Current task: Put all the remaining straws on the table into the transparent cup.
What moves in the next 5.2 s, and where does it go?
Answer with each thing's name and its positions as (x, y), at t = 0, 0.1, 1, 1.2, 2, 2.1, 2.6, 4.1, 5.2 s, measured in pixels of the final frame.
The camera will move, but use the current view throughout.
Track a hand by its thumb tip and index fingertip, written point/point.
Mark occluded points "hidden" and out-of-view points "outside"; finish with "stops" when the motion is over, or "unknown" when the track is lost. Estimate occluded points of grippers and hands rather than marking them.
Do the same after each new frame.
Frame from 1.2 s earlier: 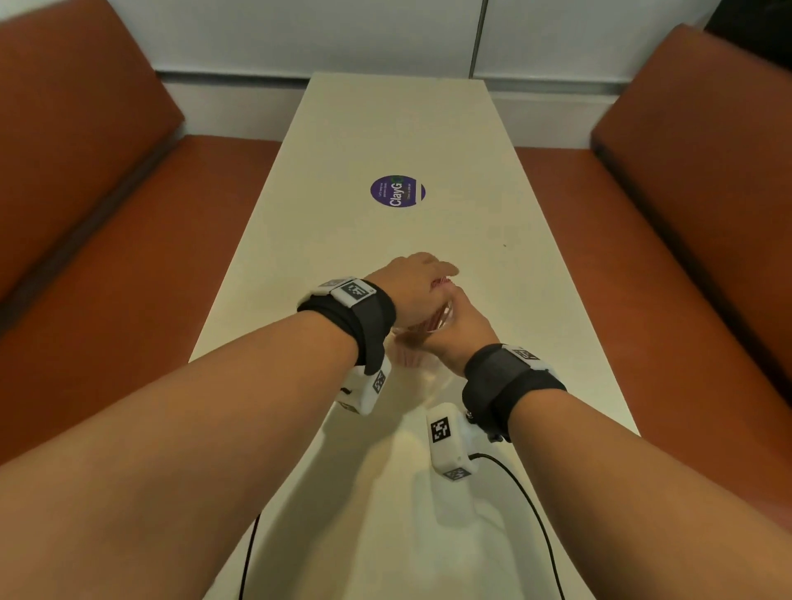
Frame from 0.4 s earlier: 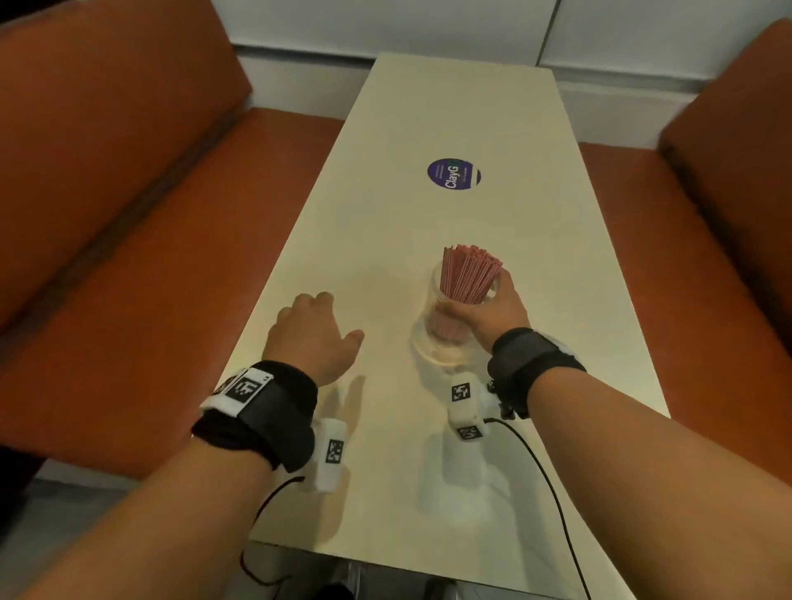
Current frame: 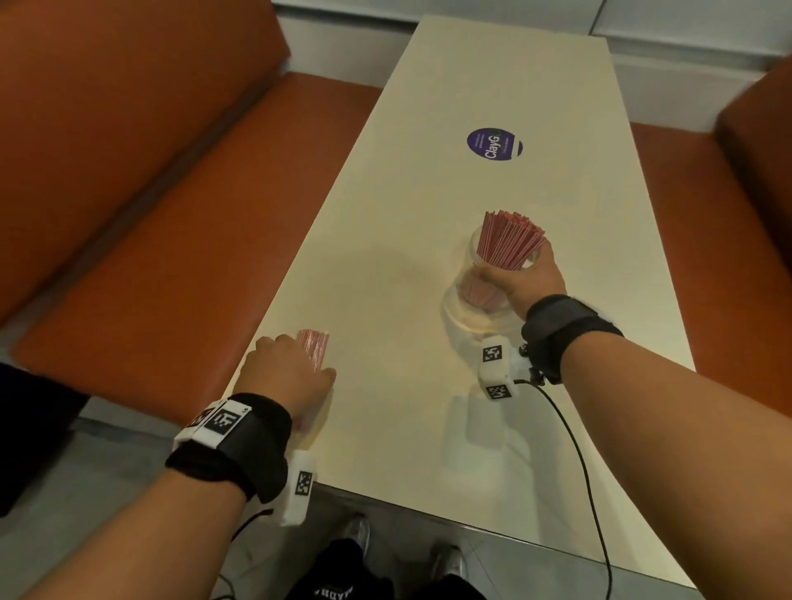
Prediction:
bundle of red striped straws: (312, 349) (313, 349) (510, 276) (525, 266) (429, 244) (428, 256) (438, 259) hidden hidden
clear plastic straw wrapper: hidden hidden hidden hidden hidden (474, 329) (473, 331) hidden (407, 345)
left hand: (332, 368)/(291, 356) (317, 365)/(297, 367) (512, 306)/(518, 321) (507, 318)/(507, 338) (416, 177)/(432, 206) (420, 188)/(434, 217) (437, 198)/(449, 228) (549, 227)/(554, 198) (393, 371)/(394, 382)
right hand: (476, 266)/(519, 237) (477, 266)/(518, 238) (520, 245)/(483, 267) (522, 246)/(486, 275) (519, 333)/(514, 338) (513, 324)/(506, 327) (492, 330)/(525, 300) (474, 270)/(519, 234) (419, 303)/(418, 310)

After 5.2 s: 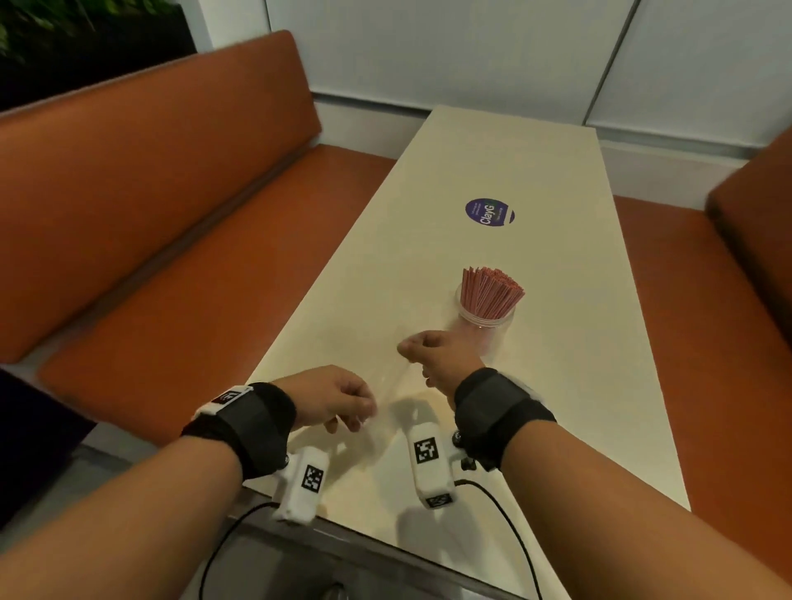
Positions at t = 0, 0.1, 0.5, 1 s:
clear plastic straw wrapper: (391, 381) (362, 386) (294, 410) (293, 410)
left hand: (376, 404)/(375, 413) (352, 393)/(346, 408) (287, 409)/(267, 423) (270, 428)/(244, 432)
right hand: (403, 344)/(402, 349) (372, 351)/(372, 355) (306, 393)/(307, 379) (311, 392)/(311, 378)

